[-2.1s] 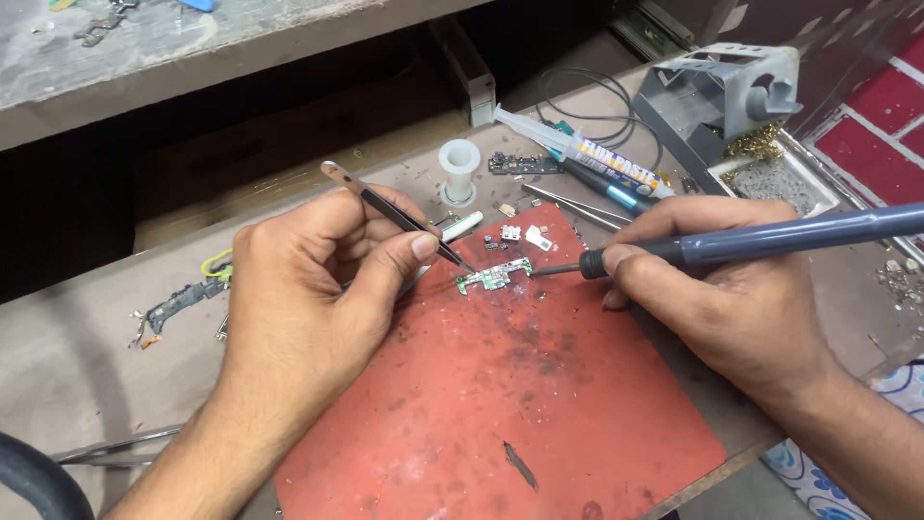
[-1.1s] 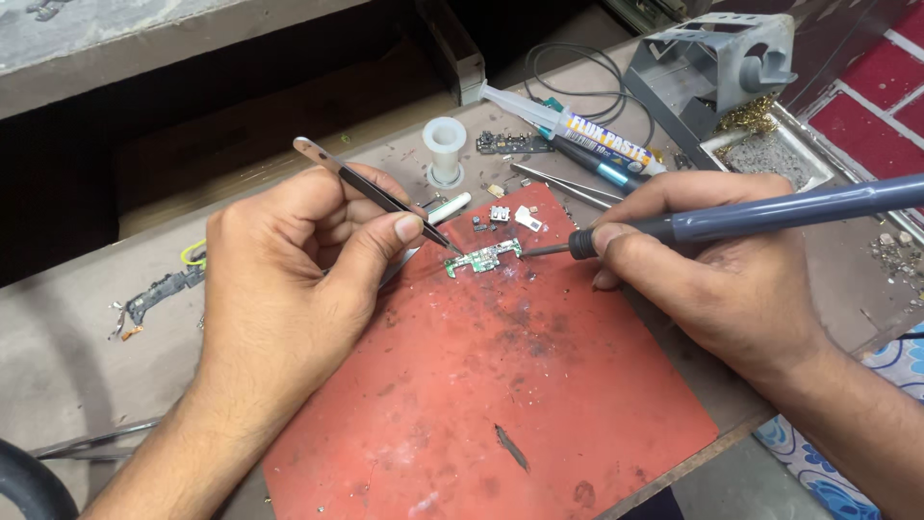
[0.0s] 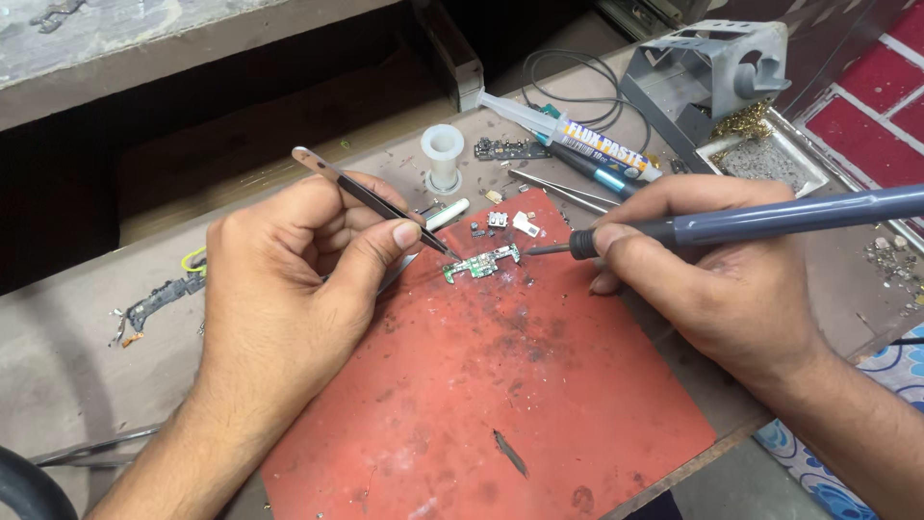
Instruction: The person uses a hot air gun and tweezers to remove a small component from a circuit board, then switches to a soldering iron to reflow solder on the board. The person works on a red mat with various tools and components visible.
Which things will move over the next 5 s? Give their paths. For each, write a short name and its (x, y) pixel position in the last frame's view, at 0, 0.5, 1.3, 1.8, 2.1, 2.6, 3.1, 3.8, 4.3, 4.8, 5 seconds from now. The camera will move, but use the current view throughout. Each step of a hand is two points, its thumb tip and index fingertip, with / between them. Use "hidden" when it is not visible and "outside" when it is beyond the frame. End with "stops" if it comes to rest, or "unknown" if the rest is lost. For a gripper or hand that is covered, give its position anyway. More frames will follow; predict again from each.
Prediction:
blue soldering iron: (739, 222) (738, 222) (735, 229) (730, 230) (729, 231) (724, 232) (721, 232) (719, 236) stops
right hand: (612, 234)/(600, 239) (613, 237)/(600, 243) (610, 242)/(596, 238) (604, 242)/(590, 235) (600, 244)/(589, 237) (594, 246)/(586, 236) (593, 249)/(584, 238) (586, 253)/(582, 240) stops

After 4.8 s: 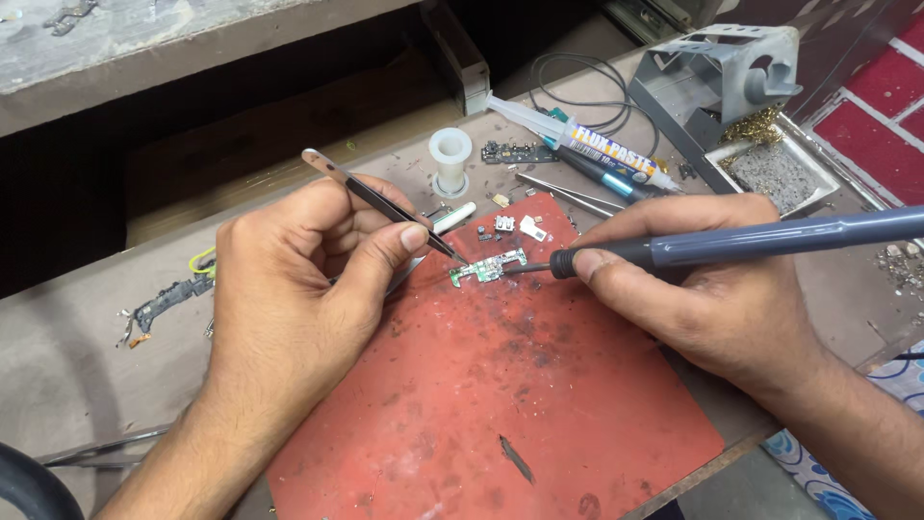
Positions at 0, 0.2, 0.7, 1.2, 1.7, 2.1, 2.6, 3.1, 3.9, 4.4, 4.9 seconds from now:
blue soldering iron: (726, 243) (725, 244) (721, 243) (722, 243) (716, 244) (715, 242) (714, 237) (715, 237) (717, 238) (712, 240) (702, 241)

